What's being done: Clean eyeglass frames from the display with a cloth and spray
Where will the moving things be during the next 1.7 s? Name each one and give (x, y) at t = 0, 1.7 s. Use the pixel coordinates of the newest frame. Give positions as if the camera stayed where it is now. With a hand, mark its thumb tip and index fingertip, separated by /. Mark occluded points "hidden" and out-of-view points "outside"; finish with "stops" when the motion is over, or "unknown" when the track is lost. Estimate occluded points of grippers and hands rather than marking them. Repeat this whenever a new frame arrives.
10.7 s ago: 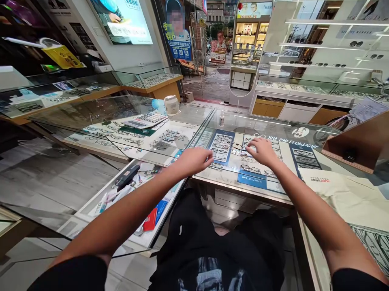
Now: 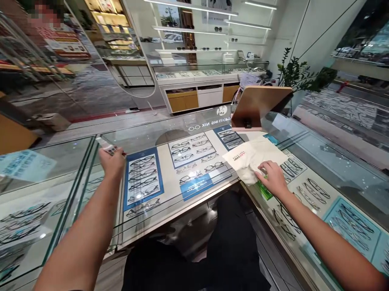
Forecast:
small white spray bottle: (107, 147) (175, 155)
beige cleaning cloth: (252, 166) (265, 164)
left hand: (121, 150)/(115, 149) (197, 161)/(189, 161)
right hand: (256, 172)/(259, 169) (265, 164)/(270, 174)

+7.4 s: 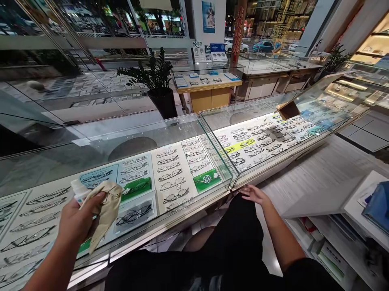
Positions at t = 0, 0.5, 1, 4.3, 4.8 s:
small white spray bottle: (80, 192) (75, 192) (117, 179) (102, 182) (103, 184)
beige cleaning cloth: (105, 209) (105, 208) (135, 196) (128, 196) (128, 195)
white display counter drawer: (281, 166) (283, 165) (267, 180) (276, 199) (276, 199)
thin-rimmed eyeglass frames: hidden hidden hidden (265, 161) (270, 186)
left hand: (110, 195)/(99, 199) (110, 192)/(99, 195) (140, 184)/(133, 181) (125, 183)/(119, 187) (126, 184)/(121, 187)
right hand: (244, 185)/(246, 188) (253, 179)/(253, 183) (262, 190)/(261, 193) (268, 165)/(262, 160) (279, 195)/(269, 187)

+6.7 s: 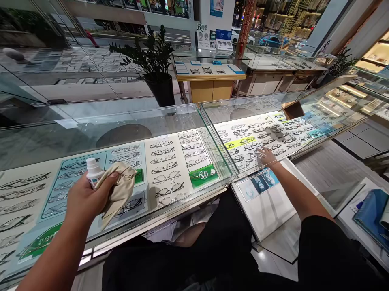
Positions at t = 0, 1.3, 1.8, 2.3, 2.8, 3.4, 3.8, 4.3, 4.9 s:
small white spray bottle: (94, 173) (91, 180) (92, 177) (93, 177) (93, 175) (94, 175) (89, 177) (72, 168) (92, 170)
beige cleaning cloth: (119, 188) (120, 189) (122, 189) (120, 189) (118, 188) (120, 188) (118, 189) (114, 185) (136, 178)
thin-rimmed eyeglass frames: hidden (265, 142) (251, 142) (245, 144) hidden hidden hidden hidden hidden
thin-rimmed eyeglass frames: hidden hidden hidden hidden (257, 149) (266, 160) (283, 177) (249, 131) (242, 136)
left hand: (118, 177)/(108, 181) (119, 179)/(111, 182) (118, 178)/(113, 178) (118, 178)/(110, 182) (116, 177)/(106, 181) (118, 178)/(108, 181) (115, 179)/(106, 182) (112, 165)/(107, 168) (129, 166)/(129, 166)

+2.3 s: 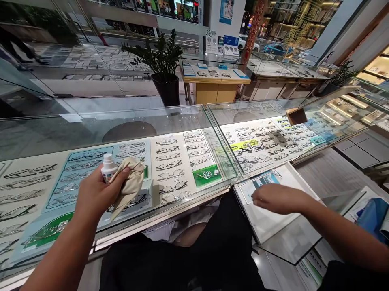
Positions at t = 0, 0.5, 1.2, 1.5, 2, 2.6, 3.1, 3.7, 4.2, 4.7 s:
small white spray bottle: (109, 168) (108, 166) (110, 166) (106, 167) (96, 157) (113, 160) (112, 174) outside outside outside
beige cleaning cloth: (129, 183) (127, 181) (129, 181) (128, 182) (127, 177) (147, 172) (156, 181) (167, 175) (140, 171) (136, 181)
thin-rimmed eyeglass frames: hidden (260, 153) (269, 163) (287, 180) (254, 133) (247, 139) hidden hidden hidden hidden
left hand: (129, 171)/(120, 175) (126, 171)/(116, 174) (129, 171)/(119, 174) (126, 172)/(117, 174) (127, 158)/(121, 161) (143, 159)/(140, 161) (144, 170)/(146, 166) outside outside (99, 158)/(117, 158)
right hand: (253, 200)/(259, 203) (259, 158)/(256, 152) (266, 173)/(263, 168) (290, 184)/(283, 183) (257, 136)/(256, 134) (250, 140)/(252, 141) (163, 166)/(156, 166) (139, 140)/(144, 143) (126, 135)/(148, 146) (122, 151)/(137, 152)

